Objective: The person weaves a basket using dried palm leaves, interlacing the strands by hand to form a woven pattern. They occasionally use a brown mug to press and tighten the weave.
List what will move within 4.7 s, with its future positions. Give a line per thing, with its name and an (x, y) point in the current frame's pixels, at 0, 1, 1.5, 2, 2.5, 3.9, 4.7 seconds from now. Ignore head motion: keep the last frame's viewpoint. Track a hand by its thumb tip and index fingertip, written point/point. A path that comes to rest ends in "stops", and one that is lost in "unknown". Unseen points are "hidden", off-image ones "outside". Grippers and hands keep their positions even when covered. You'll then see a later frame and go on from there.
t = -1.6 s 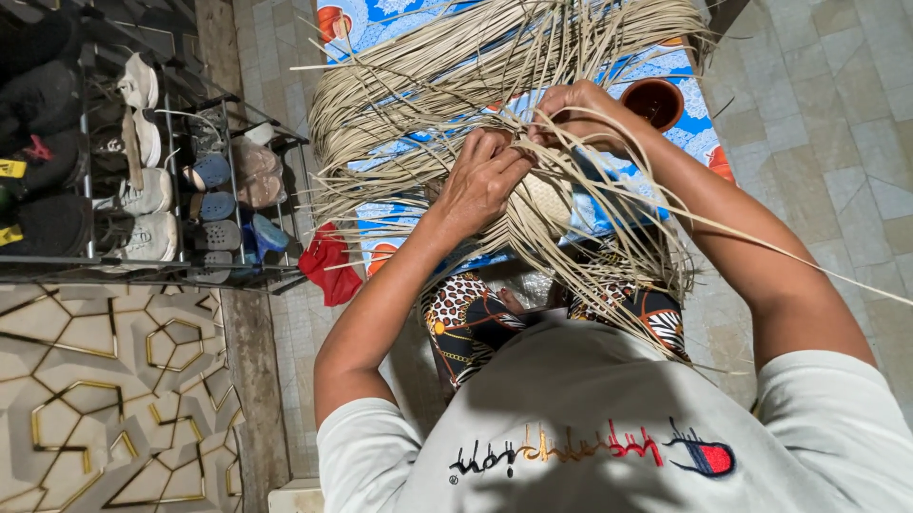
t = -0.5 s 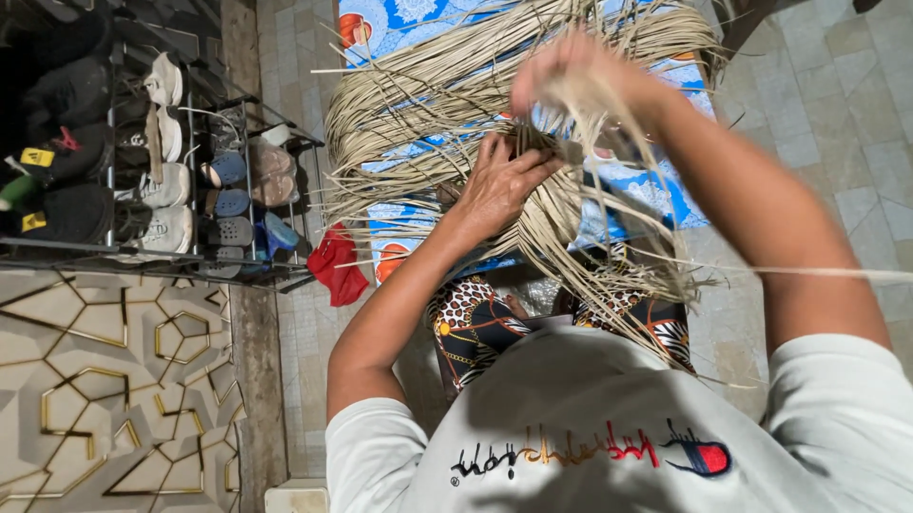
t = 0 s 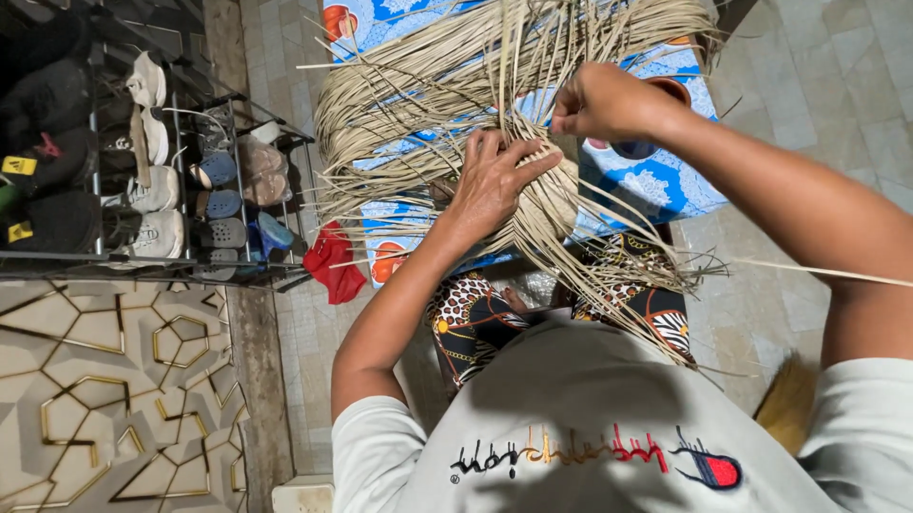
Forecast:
left hand: (500, 176)/(559, 155) (506, 185)/(557, 153) (503, 187)/(557, 153) (511, 176)/(563, 153) (530, 175)/(551, 158) (483, 185)/(493, 173) (473, 167)/(481, 196)
right hand: (556, 124)/(557, 130) (547, 149)/(550, 148) (545, 149)/(548, 152) (548, 121)/(548, 125) (384, 61)/(328, 71) (575, 162)/(568, 145) (566, 203)/(562, 152)

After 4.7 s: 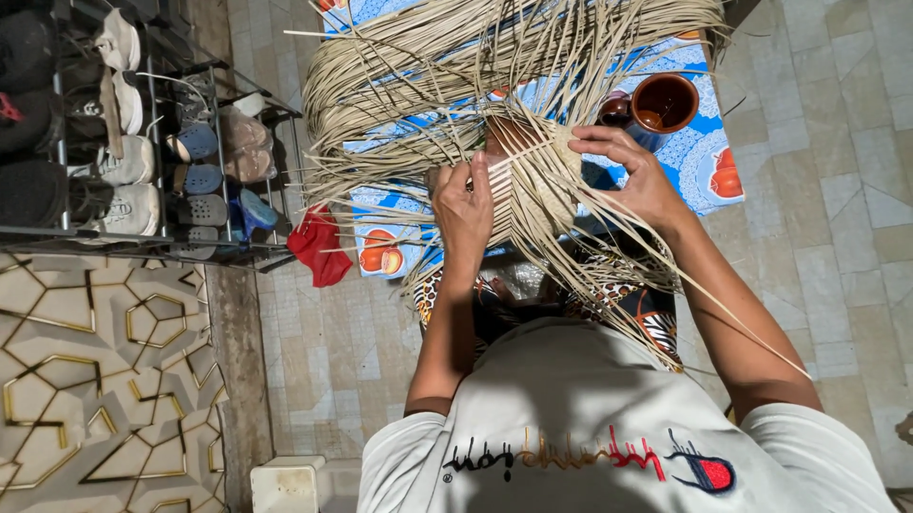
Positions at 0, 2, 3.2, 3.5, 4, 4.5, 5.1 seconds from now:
left hand: (476, 156)/(483, 187) (482, 173)/(473, 210) (481, 166)/(475, 201) (477, 165)/(470, 200) (479, 164)/(478, 197) stops
right hand: (572, 200)/(572, 146) (567, 75)/outside (470, 88)/(485, 81) (475, 107)/(493, 84) (619, 172)/(631, 195) (799, 279)/(904, 240) (564, 199)/(549, 94)

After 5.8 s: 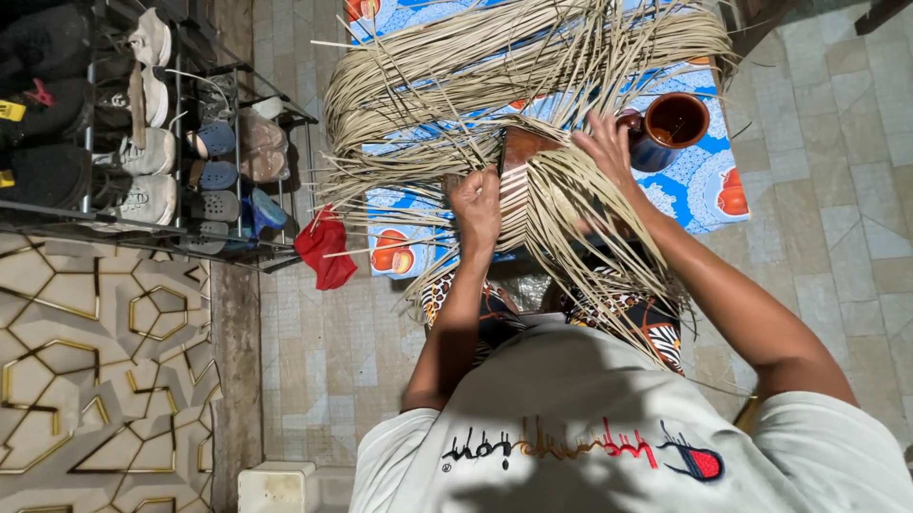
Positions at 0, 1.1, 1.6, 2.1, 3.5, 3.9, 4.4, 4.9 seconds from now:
left hand: (494, 174)/(496, 203) (476, 169)/(472, 174) (527, 187)/(524, 163) (528, 192)/(531, 167) (538, 179)/(539, 157) (540, 184)/(539, 157) stops
right hand: (568, 212)/(569, 124) (540, 184)/(527, 165) (541, 186)/(529, 168) (531, 157)/(536, 148) (536, 138)/(531, 131) (559, 163)/(556, 155) (540, 126)/(540, 131) (548, 126)/(550, 133)

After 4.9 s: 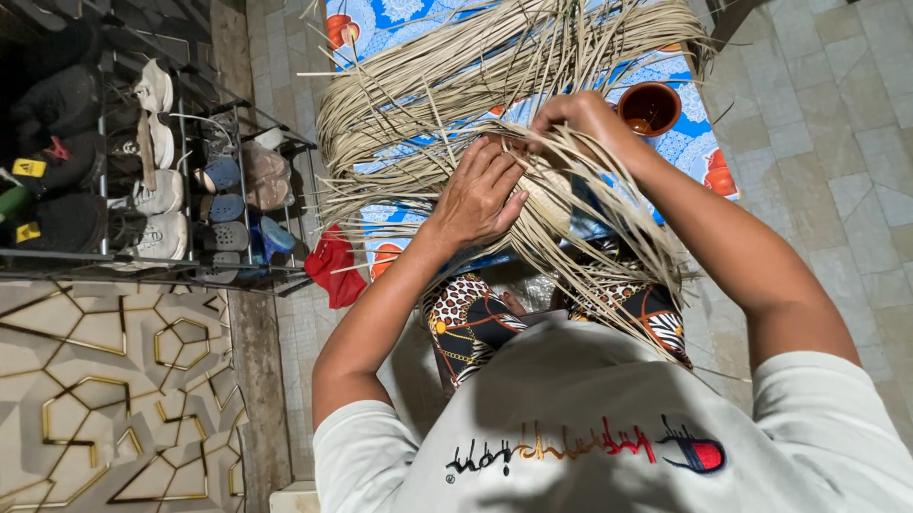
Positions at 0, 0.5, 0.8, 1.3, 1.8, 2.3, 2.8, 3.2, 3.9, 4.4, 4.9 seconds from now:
left hand: (528, 191)/(523, 163) (529, 191)/(525, 164) (534, 193)/(526, 162) (535, 190)/(522, 171) (540, 192)/(526, 167) (541, 199)/(528, 165) (534, 200)/(544, 162) (501, 183)/(532, 152) (429, 113)/(422, 95) (465, 167)/(473, 175) (476, 171)/(466, 207)
right hand: (527, 134)/(530, 141) (533, 135)/(526, 138) (542, 145)/(539, 149) (535, 138)/(535, 144) (524, 134)/(520, 139) (558, 148)/(545, 146) (543, 188)/(522, 192) (556, 169)/(531, 140) (554, 191)/(546, 214) (537, 144)/(541, 154) (538, 148)/(538, 152)

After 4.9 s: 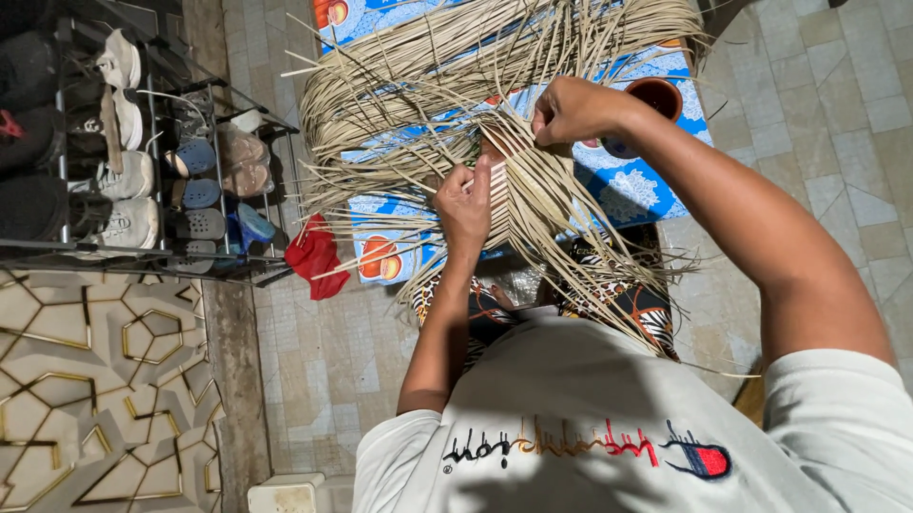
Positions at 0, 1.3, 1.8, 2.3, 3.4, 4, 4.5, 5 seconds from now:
partly woven palm-leaf basket: (535, 187) (529, 180) (530, 176) (525, 178) (522, 168) (525, 160) (530, 167) (529, 159)
left hand: (482, 162)/(470, 199) (539, 164)/(541, 166) (461, 155)/(475, 164) (474, 156)/(470, 167) (473, 140)/(468, 165) (472, 142)/(475, 170) stops

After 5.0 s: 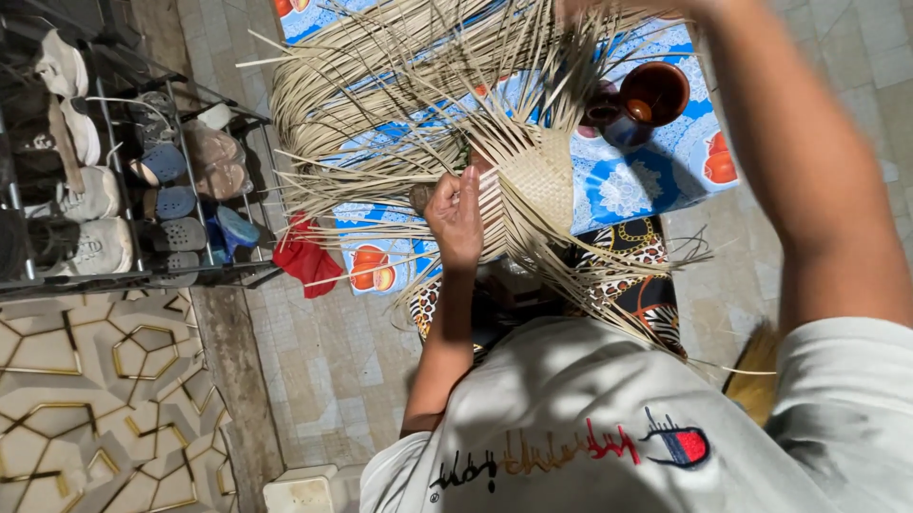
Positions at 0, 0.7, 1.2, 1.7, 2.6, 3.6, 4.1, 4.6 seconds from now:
partly woven palm-leaf basket: (534, 187) (534, 191) (533, 194) (533, 199) (533, 202) stops
right hand: (575, 40)/(565, 48) (537, 151)/(548, 146) (537, 156)/(543, 154) (531, 160)/(549, 158) (519, 169)/(541, 153) (502, 182)/(530, 135) (503, 184)/(528, 139) (517, 176)/(537, 141)

